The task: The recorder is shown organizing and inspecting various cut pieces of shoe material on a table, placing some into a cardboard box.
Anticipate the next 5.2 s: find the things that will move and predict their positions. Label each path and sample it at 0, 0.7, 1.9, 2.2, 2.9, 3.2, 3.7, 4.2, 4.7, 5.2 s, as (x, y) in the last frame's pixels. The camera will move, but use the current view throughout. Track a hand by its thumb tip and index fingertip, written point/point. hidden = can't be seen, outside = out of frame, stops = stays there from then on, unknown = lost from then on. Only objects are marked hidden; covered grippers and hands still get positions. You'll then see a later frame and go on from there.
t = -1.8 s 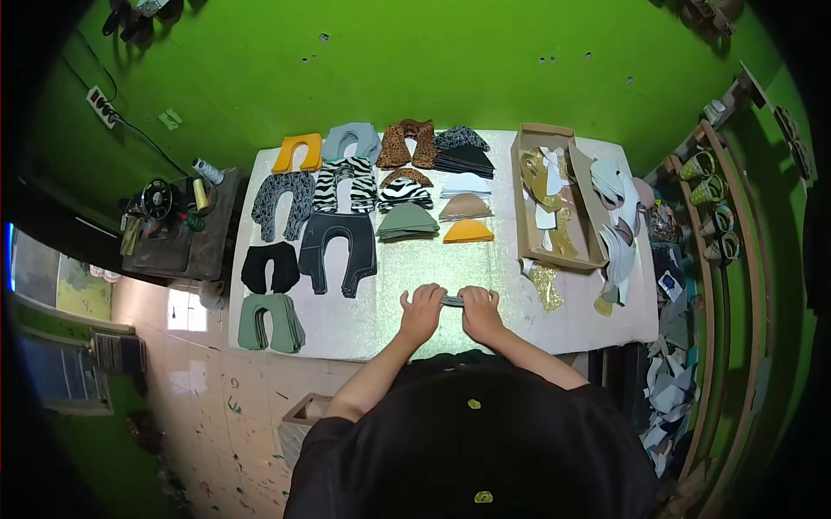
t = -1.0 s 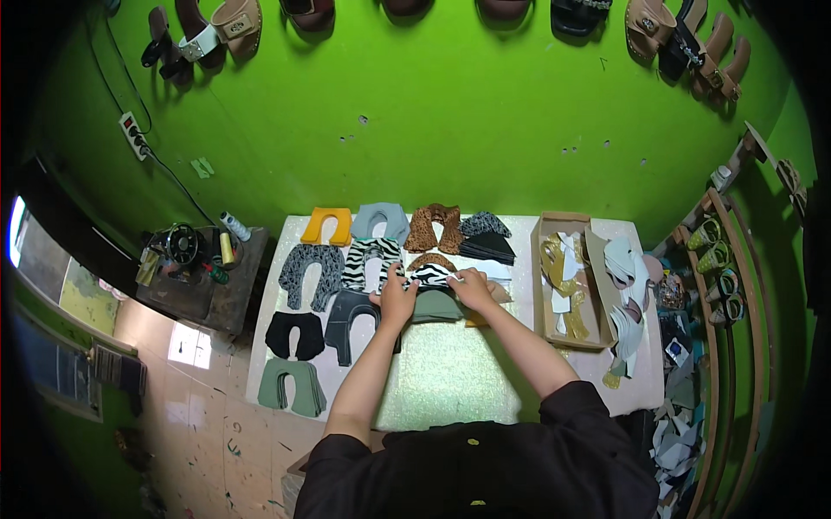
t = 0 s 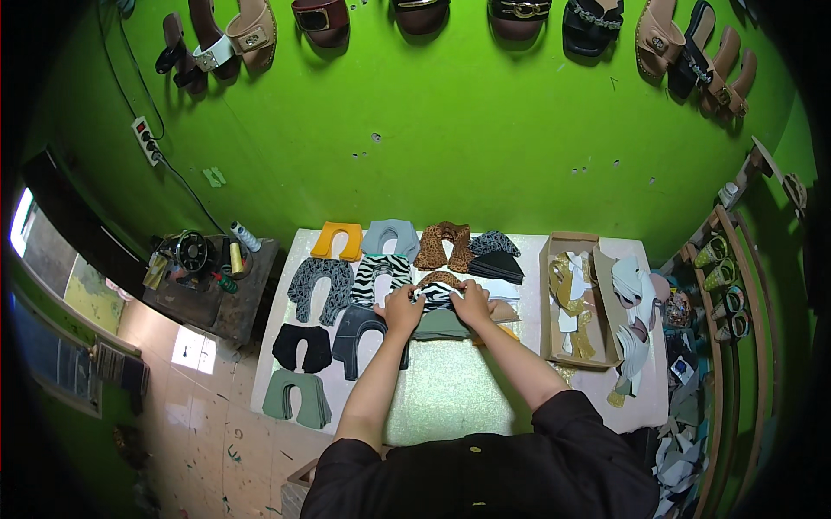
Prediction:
gold glitter U-shaped piece: (580, 340) (580, 340) (580, 340) (580, 340) (580, 340) (570, 334) (584, 323) (625, 316) (647, 352) (592, 398)
stack of pale blue curved pieces: (630, 353) (630, 353) (616, 346) (613, 341) (622, 349) stops
left hand: (424, 299)/(415, 292) (474, 346)/(470, 327) (595, 376)/(598, 355) (590, 378)/(595, 356) (580, 333)/(584, 319) (568, 330)/(566, 312) (575, 322)/(568, 314) (600, 310)/(597, 307) (606, 348)/(609, 344) (542, 398)/(546, 383)
right hand: (450, 296)/(461, 289) (518, 340)/(533, 325) (609, 374)/(631, 345) (615, 365)/(624, 344) (597, 366)/(598, 349) (596, 365)/(595, 351) (595, 365)/(594, 351) (599, 363)/(604, 345) (608, 367)/(612, 337) (563, 405)/(562, 402)

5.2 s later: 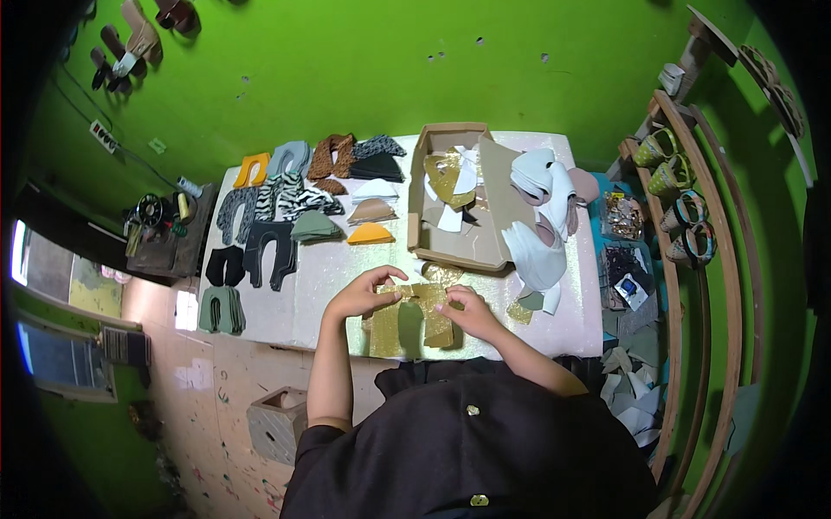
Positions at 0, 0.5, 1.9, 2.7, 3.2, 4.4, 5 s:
gold glitter U-shaped piece: (412, 293) (397, 304) (391, 310) (416, 325) (416, 325) (416, 325) hidden
gold glitter U-shaped piece: (441, 274) (441, 274) (441, 274) (441, 274) (442, 282) (408, 300) (406, 299)
left hand: (400, 297)/(407, 281) (401, 326)/(371, 303) (399, 330)/(375, 310) (419, 304)/(412, 286) (427, 280)/(421, 274) (395, 306)/(394, 283) (401, 305)/(395, 298)
right hand: (436, 310)/(444, 308) (424, 326)/(432, 293) (424, 343)/(420, 327) (437, 326)/(437, 307) (444, 317)/(446, 297) (435, 300)/(440, 305) (434, 308)/(439, 316)

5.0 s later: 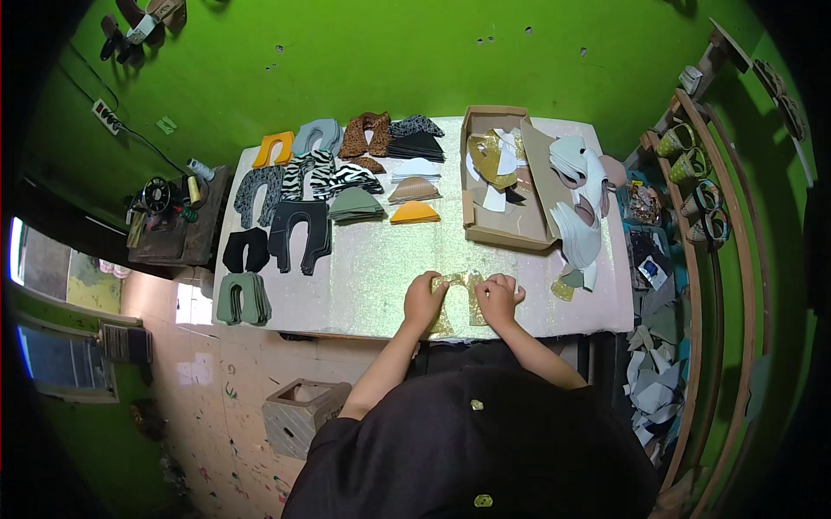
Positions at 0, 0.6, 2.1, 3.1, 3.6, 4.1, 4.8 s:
gold glitter U-shaped piece: (456, 278) (456, 280) (483, 294) (483, 294) (483, 294) (483, 294) hidden
gold glitter U-shaped piece: (562, 289) (562, 289) (560, 290) (506, 289) (514, 297) (522, 265) (472, 261)
left hand: (446, 285)/(438, 278) (452, 287)/(449, 276) (486, 274)/(485, 262) (507, 277)/(510, 281) (492, 270)/(497, 266) (500, 270)/(502, 246) (455, 269)/(452, 265)
right hand: (477, 288)/(481, 296) (462, 290)/(464, 273) (555, 298)/(564, 292) (504, 293)/(505, 287) (539, 279)/(546, 275) (566, 258)/(562, 251) (494, 265)/(496, 250)

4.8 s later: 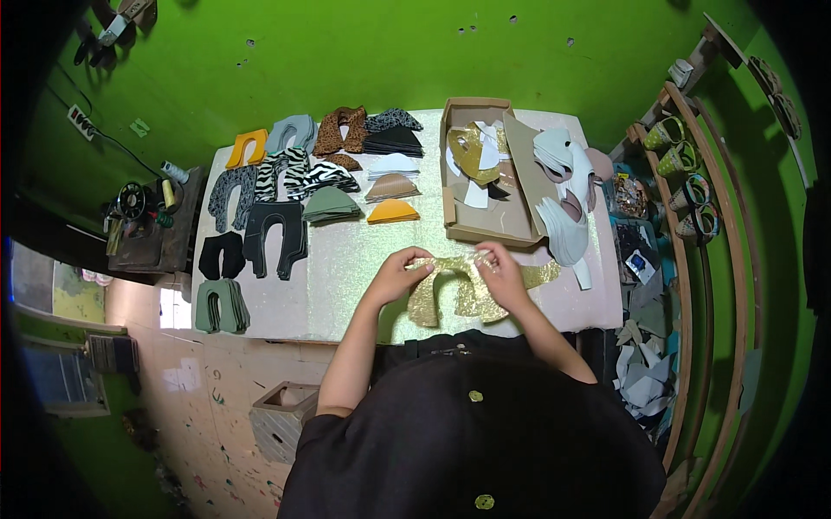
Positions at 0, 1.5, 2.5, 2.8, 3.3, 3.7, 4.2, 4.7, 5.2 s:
gold glitter U-shaped piece: (453, 263) (463, 296) (463, 296) (463, 296) (463, 296) hidden hidden hidden hidden
gold glitter U-shaped piece: (538, 274) (553, 268) (480, 253) (458, 258) (451, 259) (447, 263) (451, 259) (393, 269) (393, 269)
green half-moon piece: (514, 292) (514, 292) (514, 292) (514, 292) (514, 292) (514, 292) (514, 292) (513, 294) (428, 261)
left hand: (436, 271)/(432, 266) (444, 269)/(438, 251) (443, 269)/(450, 253) (440, 262)/(441, 257) (439, 271)/(433, 275) (431, 270)/(420, 274) (433, 272)/(425, 257) (446, 270)/(445, 259) (434, 270)/(441, 264)
right hand: (476, 265)/(478, 249) (530, 277)/(530, 270) (514, 255)/(525, 245) (497, 261)/(513, 230) (469, 263)/(471, 269) (463, 267)/(468, 277) (464, 271)/(472, 257) (515, 293)/(528, 274) (446, 290)/(442, 251)

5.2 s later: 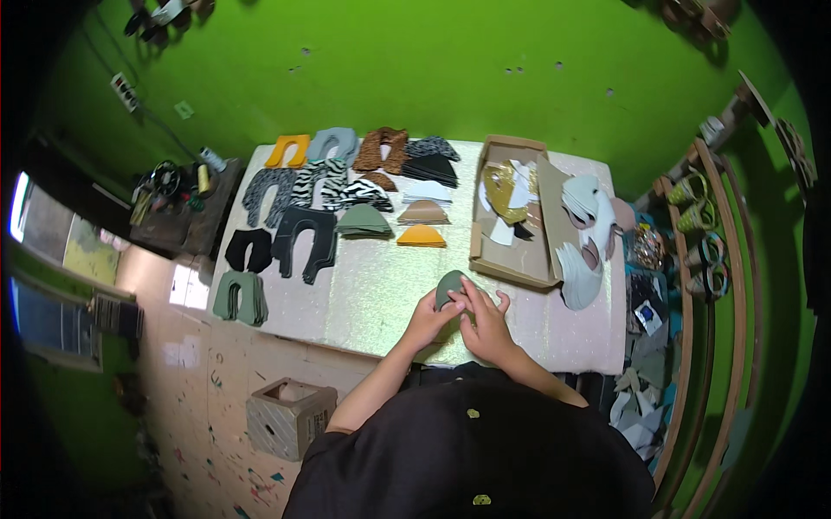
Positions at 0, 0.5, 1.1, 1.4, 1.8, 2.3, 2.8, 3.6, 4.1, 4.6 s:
gold glitter U-shaped piece: (421, 295) (421, 295) (421, 295) (421, 295) (421, 295) (457, 290) (459, 293) (353, 289) (290, 290) (287, 289)
green half-moon piece: (451, 289) (405, 290) (372, 217) (374, 220) (364, 217) stops
left hand: (454, 299)/(462, 294) (393, 299)/(398, 298) (358, 225)/(352, 226) (360, 226)/(351, 210) (365, 247)/(349, 220) (434, 323)/(426, 292) (454, 314)/(442, 289) (366, 300)/(358, 282) (300, 299)/(289, 284) (306, 317)/(285, 294)
right hand: (463, 319)/(465, 282) (431, 295)/(428, 293) (395, 227)/(403, 232) (395, 231)/(405, 227) (429, 271)/(440, 257) (486, 324)/(514, 318) (478, 324)/(499, 319) (403, 317)/(410, 321) (333, 317)/(342, 317) (330, 326)/(337, 308)

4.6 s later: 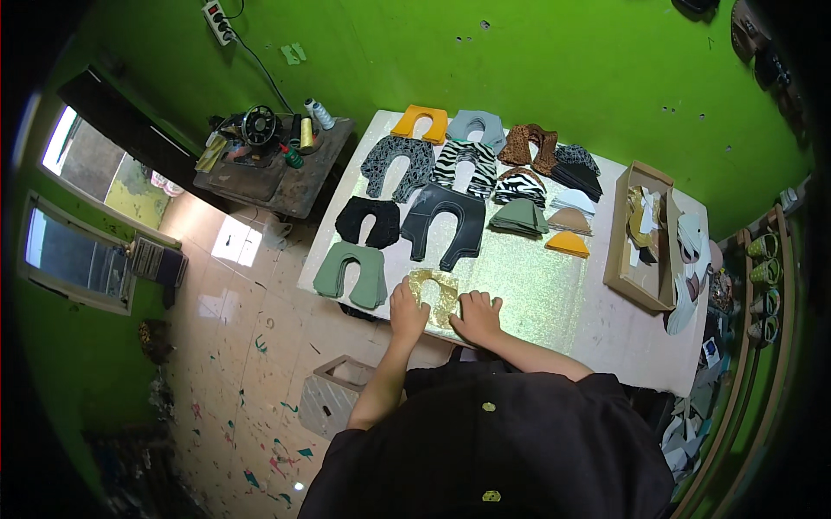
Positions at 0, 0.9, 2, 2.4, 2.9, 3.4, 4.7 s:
gold glitter U-shaped piece: (636, 217) (636, 217) (644, 209) (656, 250) (653, 265) (616, 301) (584, 324)
white half-moon piece: hidden hidden hidden hidden (664, 265) (625, 307) (667, 255)
left hand: (425, 305)/(407, 277) (573, 303)/(577, 286) (607, 305)/(618, 287) (631, 284)/(627, 260) (634, 270)/(629, 258) (611, 304)/(608, 299) (576, 316)/(571, 312)
right hand: (454, 319)/(463, 301) (613, 307)/(621, 297) (656, 223)/(656, 219) (667, 259)/(663, 251) (680, 277)/(676, 270) (629, 329)/(643, 303) (647, 302)/(670, 273)

